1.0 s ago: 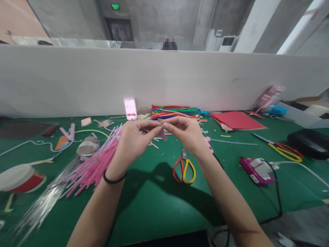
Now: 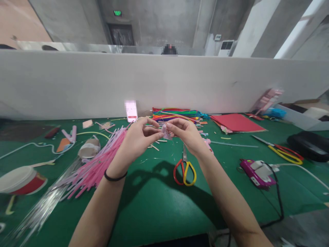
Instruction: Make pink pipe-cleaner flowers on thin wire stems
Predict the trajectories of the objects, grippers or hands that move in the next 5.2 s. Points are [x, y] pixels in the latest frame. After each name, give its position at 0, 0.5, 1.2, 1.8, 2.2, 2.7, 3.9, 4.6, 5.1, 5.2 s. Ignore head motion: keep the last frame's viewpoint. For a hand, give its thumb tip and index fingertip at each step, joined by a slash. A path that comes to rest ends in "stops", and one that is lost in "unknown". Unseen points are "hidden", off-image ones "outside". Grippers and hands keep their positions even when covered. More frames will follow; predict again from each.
small pink pipe-cleaner flower on thin wire: [166, 131] [166, 133] [166, 134] [165, 135] [166, 135] [167, 135] [168, 140] [169, 144] stops
left hand: [166, 134]/[160, 128] [166, 136]/[160, 131] [168, 136]/[163, 132] [166, 137]/[163, 132] [167, 137]/[162, 132] [168, 137]/[162, 132] [168, 140]/[166, 140] [171, 139]/[170, 142] [170, 139]/[167, 145] [170, 137]/[167, 144]
right hand: [167, 125]/[166, 126] [164, 128]/[163, 132] [164, 129]/[164, 132] [163, 130]/[162, 131] [161, 131]/[163, 133] [164, 131]/[164, 133] [169, 132]/[168, 134] [169, 133]/[170, 137] [174, 126]/[176, 129] [181, 119]/[180, 125]

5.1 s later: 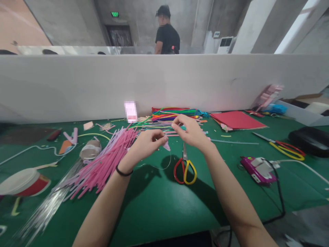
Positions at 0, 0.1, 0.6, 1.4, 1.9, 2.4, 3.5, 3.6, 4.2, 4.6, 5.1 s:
small pink pipe-cleaner flower on thin wire: [166, 145] [166, 144] [166, 143] [165, 145] [163, 143] [164, 142] [167, 150] [163, 153] [159, 156] stops
scissors with one red and one yellow handle: [185, 168] [185, 168] [185, 168] [185, 168] [185, 168] [185, 168] [183, 166] [180, 164] [193, 156] [190, 158] [188, 158]
left hand: [169, 138]/[166, 144] [168, 137]/[166, 144] [168, 136]/[166, 143] [166, 139]/[165, 145] [164, 138]/[165, 143] [165, 137]/[165, 142] [168, 151]/[169, 150] [165, 155]/[165, 153] [160, 158]/[162, 154] stops
right hand: [173, 125]/[174, 129] [179, 118]/[178, 124] [165, 130]/[165, 132] [166, 134]/[167, 136] [165, 135]/[168, 137] [166, 134]/[167, 135] [184, 175]/[183, 159] [184, 173]/[181, 151] [186, 149]/[185, 149] [186, 150]/[184, 144] [188, 150]/[185, 145]

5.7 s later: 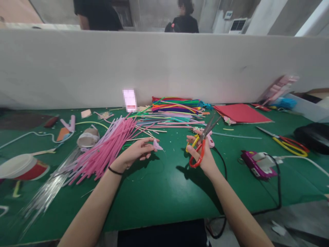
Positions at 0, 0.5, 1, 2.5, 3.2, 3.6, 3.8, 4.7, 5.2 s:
small pink pipe-cleaner flower on thin wire: [157, 145] [161, 147] [163, 149] [160, 147] [160, 147] [161, 147] [161, 147] [165, 155] [167, 159]
scissors with one red and one yellow handle: [198, 145] [181, 150] [182, 152] [181, 147] [180, 146] [182, 145] [187, 144] [189, 155] [189, 155]
left hand: [158, 148]/[160, 142] [163, 151]/[163, 144] [164, 152]/[164, 142] [162, 147]/[160, 146] [162, 146]/[161, 147] [162, 147]/[162, 146] [162, 146]/[163, 147] [168, 154]/[166, 159] [169, 157]/[166, 163]
right hand: [189, 147]/[196, 132] [183, 153]/[176, 144] [183, 154]/[177, 144] [184, 147]/[177, 140] [183, 141]/[183, 143] [182, 142]/[186, 144] [184, 144]/[190, 143] [164, 149]/[163, 151] [166, 153]/[166, 154]

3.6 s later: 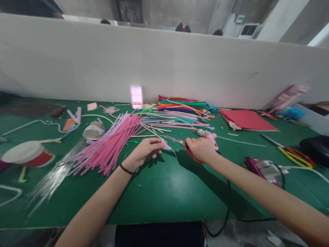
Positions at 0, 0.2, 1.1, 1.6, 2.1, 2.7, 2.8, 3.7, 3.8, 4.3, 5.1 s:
small pink pipe-cleaner flower on thin wire: [166, 145] [167, 145] [170, 154] [171, 158] [171, 157] [172, 157] [172, 156] [165, 141] [165, 141] [163, 143] [163, 145]
scissors with one red and one yellow handle: [188, 145] [192, 145] [196, 155] stops
left hand: [168, 145]/[167, 144] [168, 144]/[168, 146] [173, 153]/[170, 157] [174, 156]/[171, 161] [174, 156]/[170, 161] [174, 156]/[170, 160] [173, 156]/[171, 159] [165, 143]/[164, 144] [165, 143]/[164, 144] [164, 144]/[162, 149] [162, 145]/[161, 149]
right hand: [187, 142]/[190, 144] [189, 144]/[194, 144] [170, 147]/[168, 150] [171, 151]/[170, 152] [170, 152]/[170, 153] [169, 149]/[171, 151] [169, 147]/[171, 151] [168, 146]/[168, 146] [168, 146]/[168, 145] [168, 148]/[169, 149] [165, 148]/[168, 151]

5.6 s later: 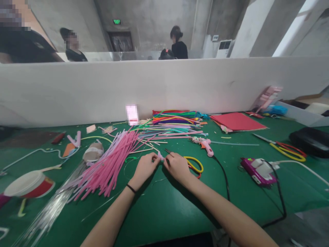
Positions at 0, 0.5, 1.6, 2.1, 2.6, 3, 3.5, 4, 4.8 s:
small pink pipe-cleaner flower on thin wire: [160, 157] [159, 157] [160, 157] [160, 156] [160, 156] [159, 155] [158, 153] stops
pink hot glue gun: [205, 143] [205, 143] [205, 143] [205, 143] [201, 141] [203, 143] [191, 135] [180, 144] [179, 145]
left hand: [162, 158]/[160, 163] [163, 157]/[160, 163] [163, 158]/[161, 162] [162, 156]/[160, 161] [163, 157]/[161, 160] [163, 157]/[162, 159] [162, 155]/[161, 156] stops
right hand: [165, 159]/[167, 161] [166, 158]/[167, 161] [166, 159]/[165, 162] [166, 160]/[164, 164] [197, 142]/[202, 144] [200, 146]/[211, 145] [187, 142]/[192, 139] [177, 151]/[181, 152] [179, 153]/[182, 153]

